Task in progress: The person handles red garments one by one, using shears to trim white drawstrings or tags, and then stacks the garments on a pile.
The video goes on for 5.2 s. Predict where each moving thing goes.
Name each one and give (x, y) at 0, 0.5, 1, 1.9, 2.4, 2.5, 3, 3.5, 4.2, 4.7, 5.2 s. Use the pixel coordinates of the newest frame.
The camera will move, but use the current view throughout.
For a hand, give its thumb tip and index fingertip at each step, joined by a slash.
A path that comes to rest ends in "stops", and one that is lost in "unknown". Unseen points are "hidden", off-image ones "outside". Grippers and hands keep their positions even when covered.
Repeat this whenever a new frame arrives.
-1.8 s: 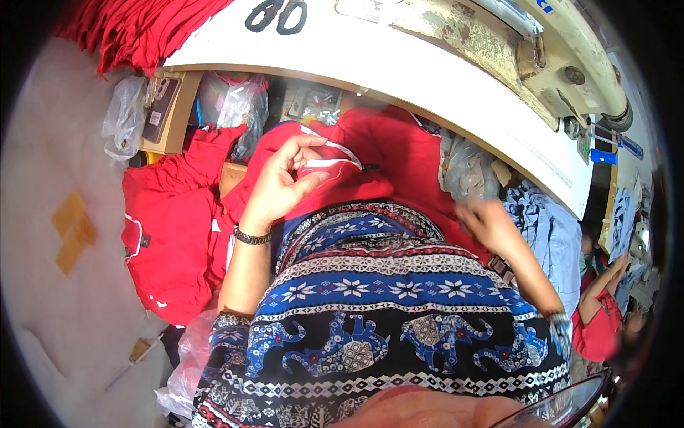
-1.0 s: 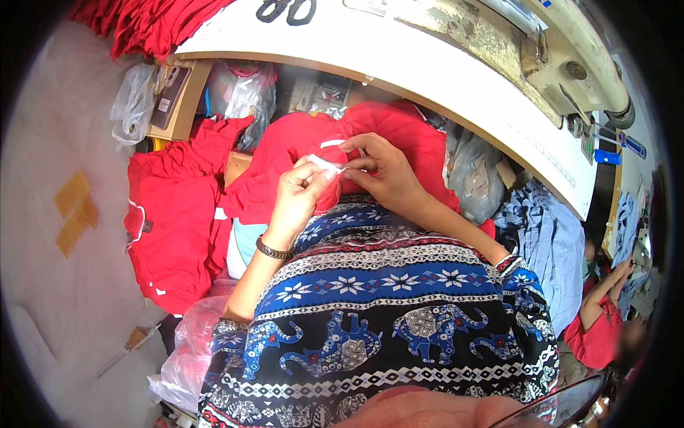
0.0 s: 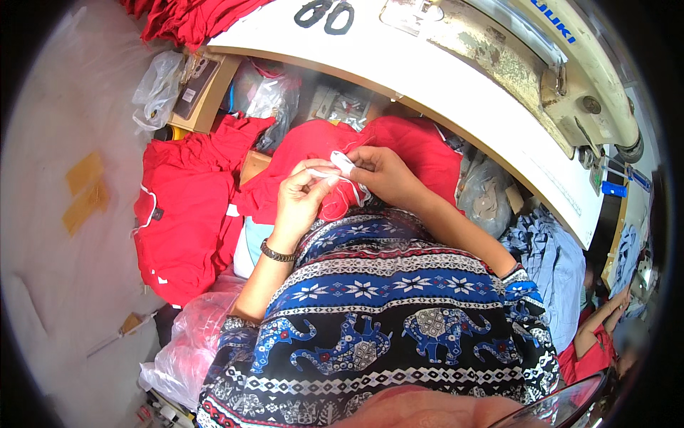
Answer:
red shirt with white neck tape: (305, 166) (304, 165) (309, 164) (278, 168) (310, 167) (308, 167) (313, 166) (317, 168) (307, 164) stops
left hand: (336, 181)/(339, 173) (334, 191)/(331, 184) (336, 187)/(332, 181) (239, 181)/(210, 195) (355, 149)/(330, 118) (360, 156)/(335, 122) (344, 156)/(318, 130) (338, 150)/(328, 125) (356, 152)/(356, 138) (344, 147)/(349, 137) (357, 150)/(360, 146)
right hand: (342, 171)/(338, 167) (351, 182)/(343, 176) (350, 184)/(342, 178) (328, 187)/(336, 172) (358, 185)/(358, 119) (343, 184)/(335, 113) (349, 164)/(346, 148) (365, 158)/(358, 153) (368, 163)/(361, 155) (371, 163)/(362, 153) (374, 162)/(366, 152)

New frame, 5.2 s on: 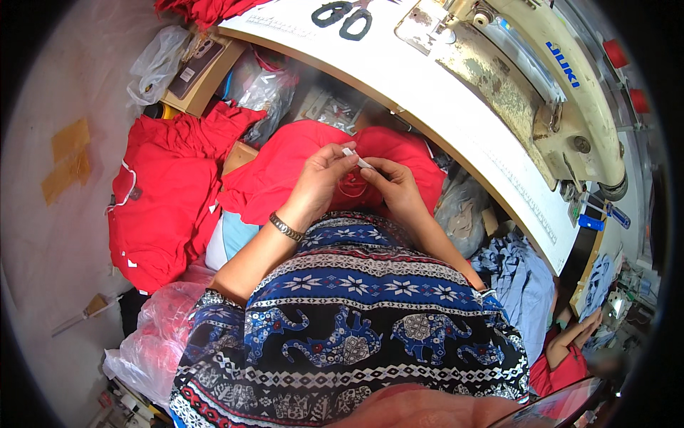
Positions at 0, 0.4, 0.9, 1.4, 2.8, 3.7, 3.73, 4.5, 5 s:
black-handled shears: (348, 13) (348, 13) (348, 13) (348, 13) (297, 190) (294, 171) (289, 154) (359, 35) (359, 35)
red shirt with white neck tape: (294, 169) (290, 171) (293, 174) (304, 169) (414, 145) (355, 161) (348, 163) (367, 192) (389, 124)
left hand: (349, 157)/(353, 154) (348, 159)/(353, 158) (349, 158)/(350, 156) (359, 162)/(355, 145) (262, 222)/(271, 204) (298, 203)/(301, 193) (298, 187)/(296, 178) (309, 188)/(319, 171) (65, 109)/(79, 48)
right hand: (364, 172)/(357, 161) (365, 174)/(358, 162) (364, 173)/(358, 171) (363, 174)/(360, 173) (361, 173)/(354, 171) (361, 175)/(351, 170) (364, 175)/(353, 168) (396, 156)/(390, 153) (535, 136)/(537, 107)

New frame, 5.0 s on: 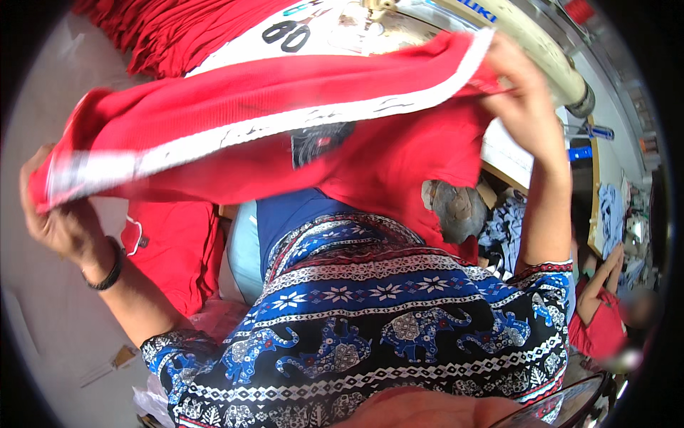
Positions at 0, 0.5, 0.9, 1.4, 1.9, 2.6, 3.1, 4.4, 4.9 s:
red shirt with white neck tape: (310, 134) (412, 111) (399, 209) (394, 196) (387, 183) (373, 165) stops
red shirt with white neck tape: (173, 244) (173, 244) (173, 244) (173, 244) (173, 244) (173, 244) (173, 244) (217, 242) (239, 220)
left hand: (53, 200)/(49, 147) (224, 53)/(224, 39) (299, 223)/(311, 214) (363, 235)/(375, 200) (375, 213)/(379, 193) (210, 235)/(193, 223) (227, 222)/(216, 210) (285, 199)/(288, 190) (246, 190)/(244, 188)
right hand: (481, 90)/(469, 59) (633, 118)/(629, 99) (521, 238)/(519, 233) (439, 249)/(443, 215) (447, 222)/(445, 212) (425, 200)/(420, 181) (338, 197)/(321, 182) (314, 176)/(304, 160) (300, 171)/(280, 148)

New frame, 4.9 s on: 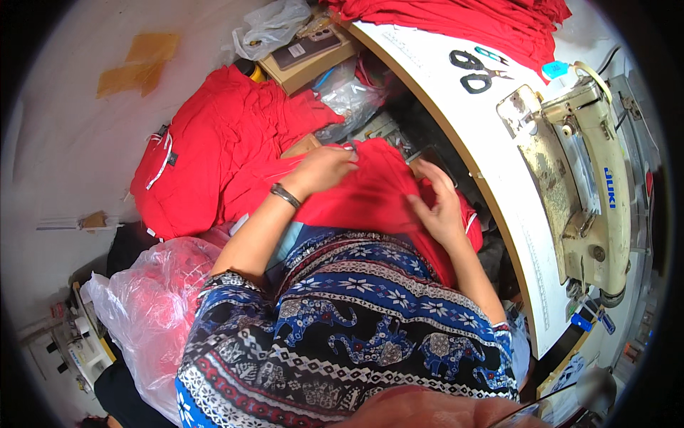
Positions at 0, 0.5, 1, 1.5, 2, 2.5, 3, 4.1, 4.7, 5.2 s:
red shirt with white neck tape: (347, 193) (377, 184) (365, 189) (371, 191) (367, 188) (379, 185) (353, 188) (382, 199) (381, 194) (367, 192)
left hand: (358, 168)/(354, 164) (373, 195)/(370, 188) (410, 215)/(418, 207) (408, 206)/(414, 202) (404, 203)/(409, 199) (396, 217)/(402, 216) (393, 205)/(400, 201) (383, 176)/(372, 170) (412, 197)/(404, 191) (414, 205)/(405, 179)
right hand: (416, 196)/(421, 167) (417, 216)/(419, 201) (430, 205)/(429, 199) (415, 211)/(421, 194) (413, 215)/(419, 201) (425, 203)/(428, 202) (406, 208)/(405, 199) (395, 223)/(407, 209) (438, 232)/(459, 192) (407, 213)/(409, 188)

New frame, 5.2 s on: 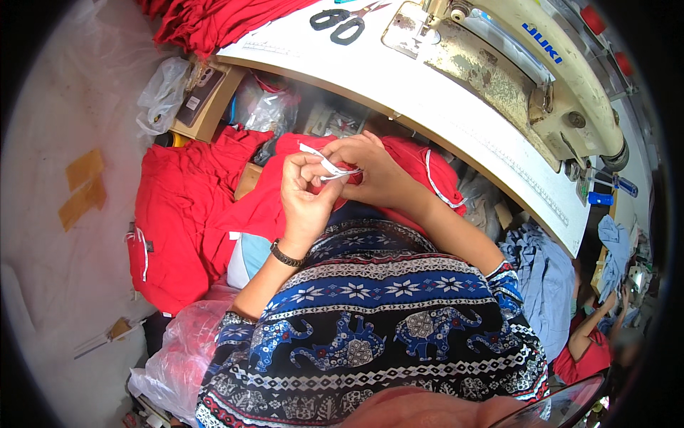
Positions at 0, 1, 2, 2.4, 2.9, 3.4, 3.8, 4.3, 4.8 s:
black-handled shears: (351, 17) (351, 17) (351, 17) (351, 17) (356, 15) (292, 147) (312, 199) (315, 201) (341, 58)
red shirt with white neck tape: (283, 193) (297, 187) (293, 186) (293, 183) (322, 183) (318, 187) (307, 175) (307, 173) (320, 186)
left hand: (343, 178)/(318, 160) (347, 173)/(334, 143) (352, 160)/(346, 149) (358, 161)/(348, 137) (338, 33)/(328, 19) (263, 173)/(265, 164) (300, 230)/(299, 209) (299, 228)/(302, 208) (331, 72)/(315, 66)
right hand: (342, 189)/(330, 165) (363, 174)/(357, 168) (366, 175)/(359, 177) (364, 170)/(360, 166) (372, 164)/(362, 164) (369, 162)/(361, 162) (362, 168)/(355, 169) (358, 178)/(351, 179) (364, 201)/(351, 170)

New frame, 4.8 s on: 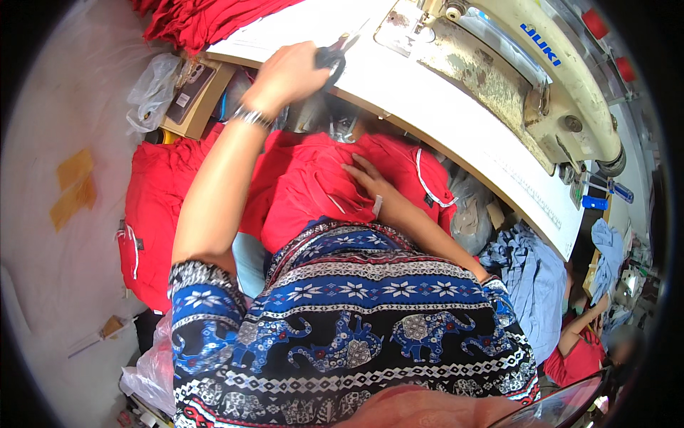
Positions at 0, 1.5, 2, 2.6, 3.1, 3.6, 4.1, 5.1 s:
black-handled shears: (336, 55) hidden (347, 20) (347, 20) (347, 20) (347, 20) (347, 20) hidden
red shirt with white neck tape: (310, 184) (411, 122) (443, 194) (459, 131) (508, 159) (530, 153) (459, 203) (473, 107)
left hand: (325, 69)/(309, 63) (267, 37)/(293, 1) (400, 136)/(435, 116) (479, 14)/(502, 6) (546, 50)/(571, 48) (238, 225)/(239, 200) (403, 218)/(416, 101) (292, 27)/outside
right hand: (355, 200)/(342, 169) (608, 166)/(610, 132) unknown

